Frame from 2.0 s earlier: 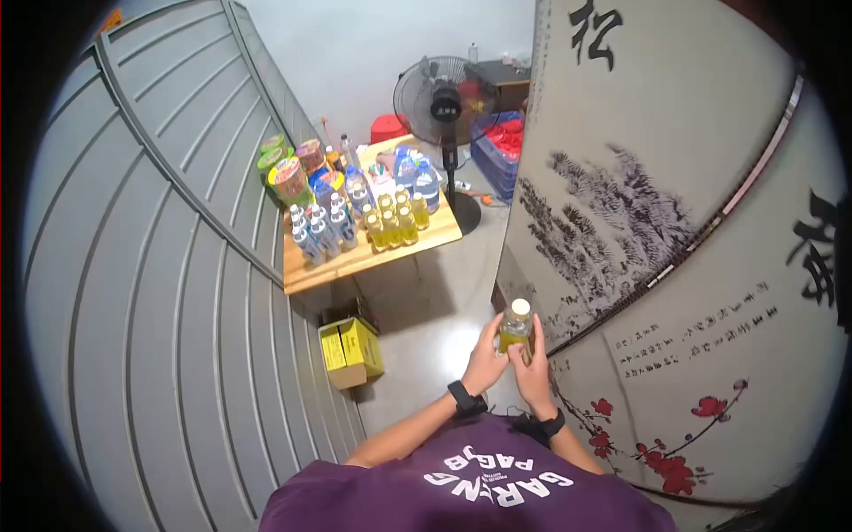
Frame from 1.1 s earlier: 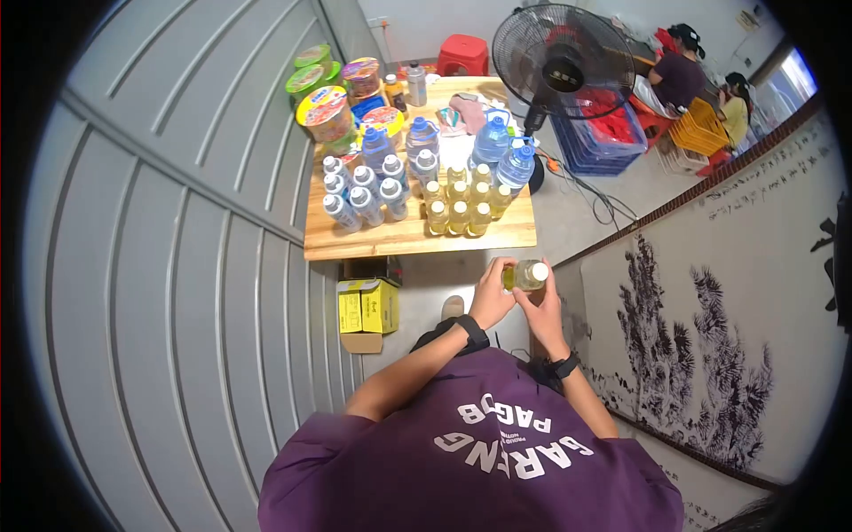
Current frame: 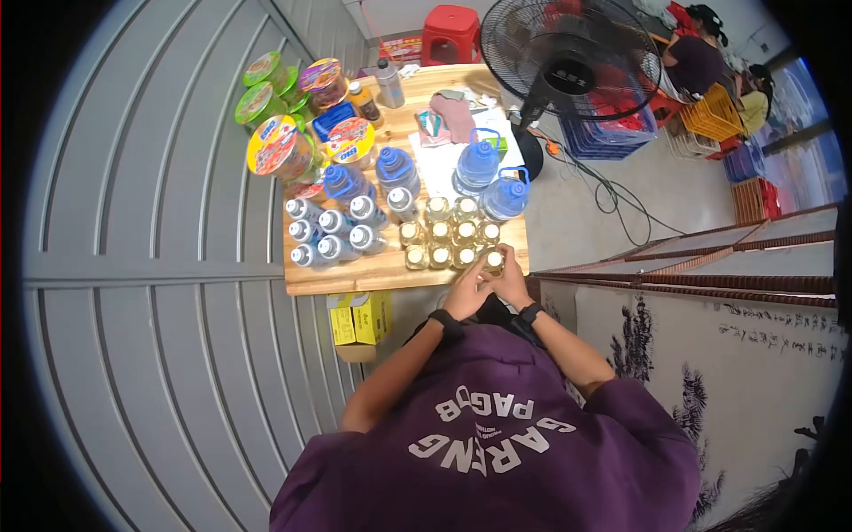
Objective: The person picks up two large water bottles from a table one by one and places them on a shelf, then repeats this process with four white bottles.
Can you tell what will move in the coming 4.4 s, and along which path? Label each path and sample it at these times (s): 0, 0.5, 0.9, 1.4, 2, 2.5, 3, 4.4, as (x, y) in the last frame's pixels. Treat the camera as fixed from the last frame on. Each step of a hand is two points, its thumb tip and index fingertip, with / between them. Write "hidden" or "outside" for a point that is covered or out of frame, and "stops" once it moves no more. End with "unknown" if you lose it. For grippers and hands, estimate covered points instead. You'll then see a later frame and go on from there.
large water bottle with blue cap: (503, 198) (503, 198) (503, 198) (503, 198) (507, 193) (549, 191) (556, 229) outside
left hand: (490, 285)/(484, 256) (495, 284)/(483, 256) (495, 285)/(484, 255) (497, 216)/(487, 194) (523, 210)/(502, 178) (553, 220)/(536, 175) (551, 269)/(553, 222) outside
right hand: (482, 271)/(499, 246) (482, 272)/(499, 245) (500, 273)/(508, 245) (510, 230)/(532, 203) (507, 209)/(526, 179) (551, 204)/(565, 178) (568, 257)/(599, 224) outside

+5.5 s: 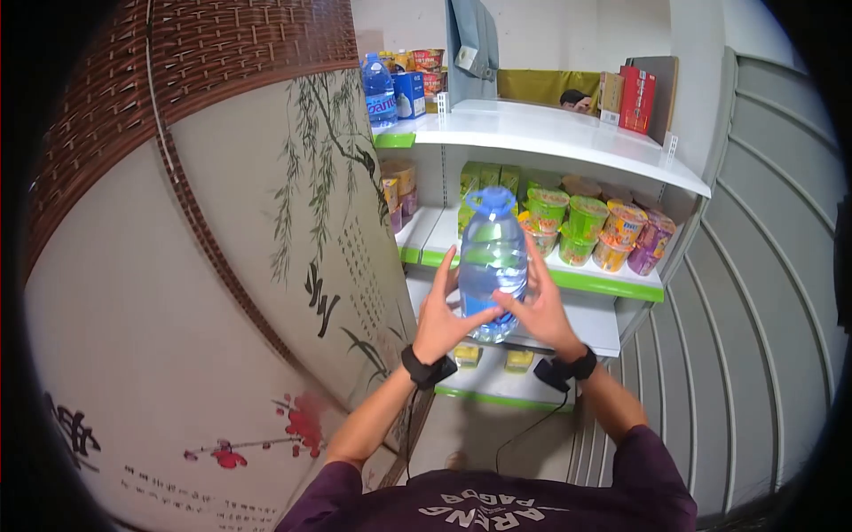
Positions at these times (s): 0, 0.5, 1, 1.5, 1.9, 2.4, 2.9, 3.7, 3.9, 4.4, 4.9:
large water bottle with blue cap: (493, 263) (467, 83) (469, 77) (466, 82) (463, 84) (454, 79) (460, 76) hidden hidden hidden hidden
left hand: (497, 310)/(456, 249) (476, 107)/(452, 66) (457, 94)/(446, 79) (459, 118)/(458, 114) (460, 128)/(457, 128) (452, 99)/(450, 94) (451, 184)/(451, 172) (413, 498)/(409, 494) outside outside outside
right hand: (497, 295)/(525, 235) (460, 94)/(489, 54) (457, 72)/(481, 52) (455, 83)/(480, 65) (453, 88)/(481, 68) (454, 70)/(470, 68) (445, 180)/(438, 162) (411, 458)/(417, 466) (399, 526)/(405, 529) outside unknown

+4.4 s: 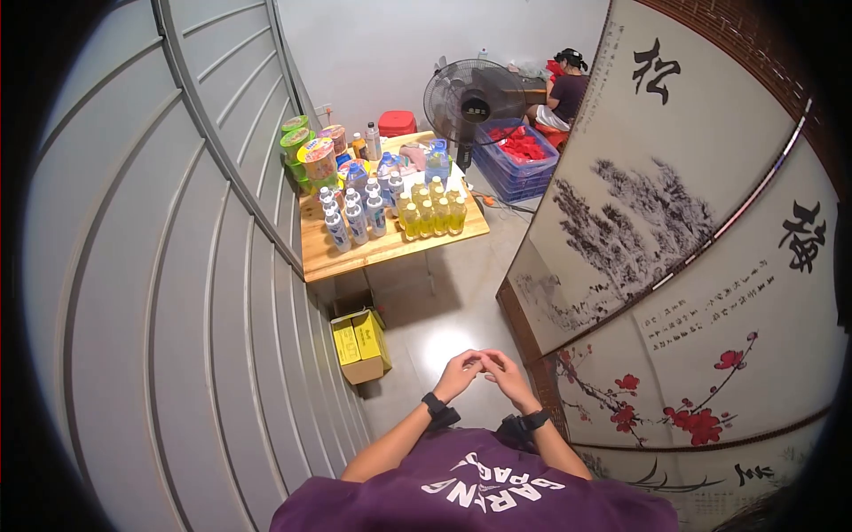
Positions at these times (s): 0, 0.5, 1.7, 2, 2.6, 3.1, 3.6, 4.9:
large water bottle with blue cap: (437, 162) (437, 162) (437, 162) (435, 158) (439, 168) (438, 169) (436, 146) (537, 214)
left hand: (485, 362)/(487, 358) (472, 302)/(475, 301) (429, 160)/(427, 158) (436, 163)/(424, 162) (444, 176)/(426, 164) (438, 180)/(427, 166) (440, 151)/(432, 145) (521, 216)/(534, 213)
right hand: (485, 359)/(481, 355) (479, 280)/(475, 274) (438, 159)/(446, 153) (446, 168)/(454, 162) (437, 174)/(444, 162) (436, 173)/(441, 158) (441, 153)/(446, 139) (516, 217)/(558, 223)

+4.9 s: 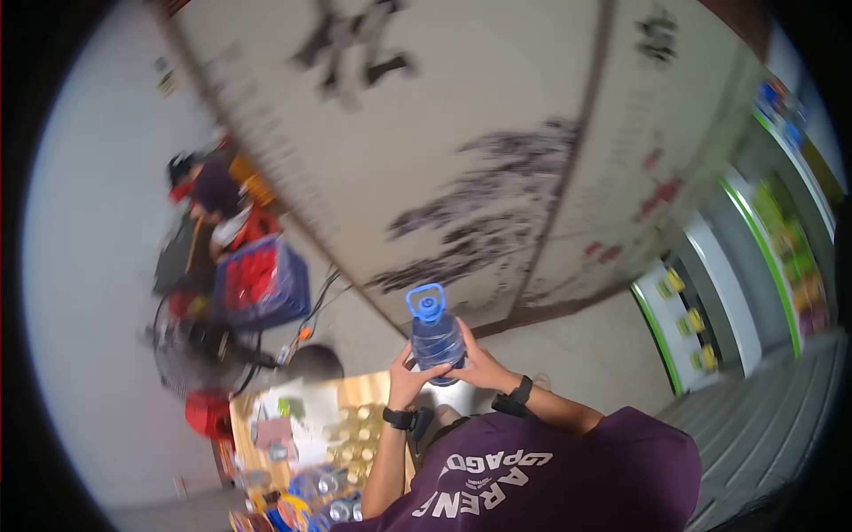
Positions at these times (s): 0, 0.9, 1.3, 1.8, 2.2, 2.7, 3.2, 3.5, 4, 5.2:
large water bottle with blue cap: (435, 340) (689, 285) (732, 271) (779, 205) (811, 154) (811, 141) (814, 153) (813, 151) (811, 147) (812, 143)
left hand: (446, 368)/(430, 342) (684, 305)/(680, 283) (725, 286)/(724, 263) (773, 217)/(769, 196) (809, 158)/(802, 141) (816, 145)/(806, 128) (817, 156)/(810, 150) (817, 155)/(811, 153) (805, 153)/(805, 153) (813, 152)/(814, 148)
right hand: (444, 374)/(455, 315) (683, 305)/(705, 281) (725, 284)/(742, 276) (774, 213)/(791, 210) (807, 162)/(822, 156) (811, 145)/(819, 144) (812, 153)/(822, 154) (810, 153)/(820, 156) (808, 148)/(816, 149) (813, 145)/(811, 143)

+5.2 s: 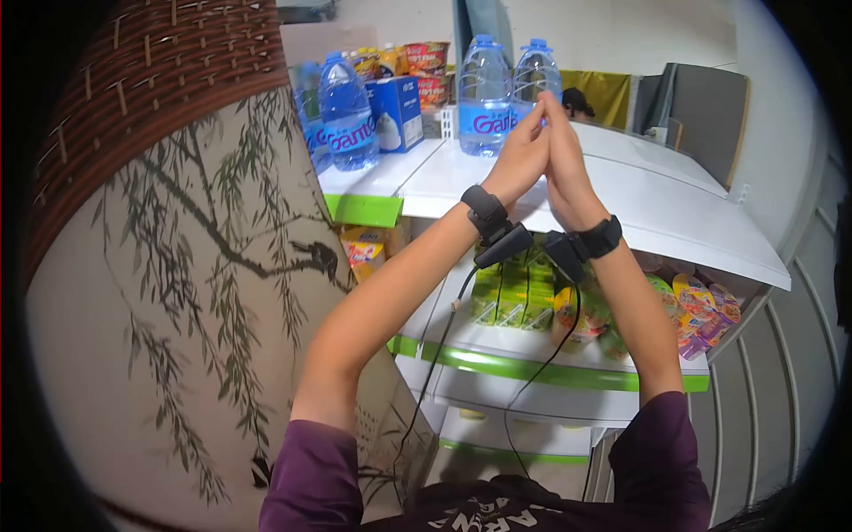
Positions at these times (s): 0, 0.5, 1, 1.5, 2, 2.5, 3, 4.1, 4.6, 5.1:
left hand: (557, 124)/(553, 106) (478, 398)/(441, 361) outside outside unknown
right hand: (550, 102)/(535, 99) (467, 377)/(439, 351) outside outside unknown

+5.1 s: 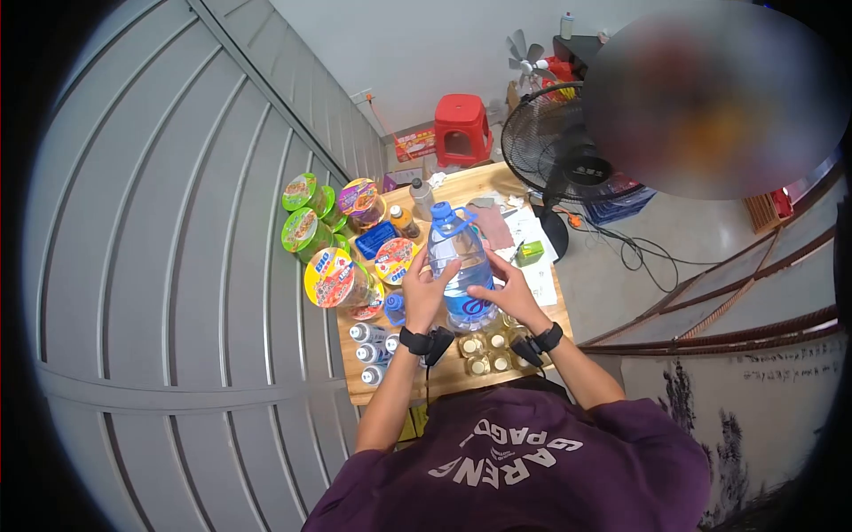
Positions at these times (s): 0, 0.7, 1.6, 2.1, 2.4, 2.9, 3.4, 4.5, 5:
large water bottle with blue cap: (461, 266) (605, 410) outside outside hidden hidden hidden hidden hidden
left hand: (458, 263)/(439, 242) (595, 426)/(608, 379) outside outside unknown
right hand: (469, 292)/(482, 245) (576, 428)/(627, 404) outside outside unknown

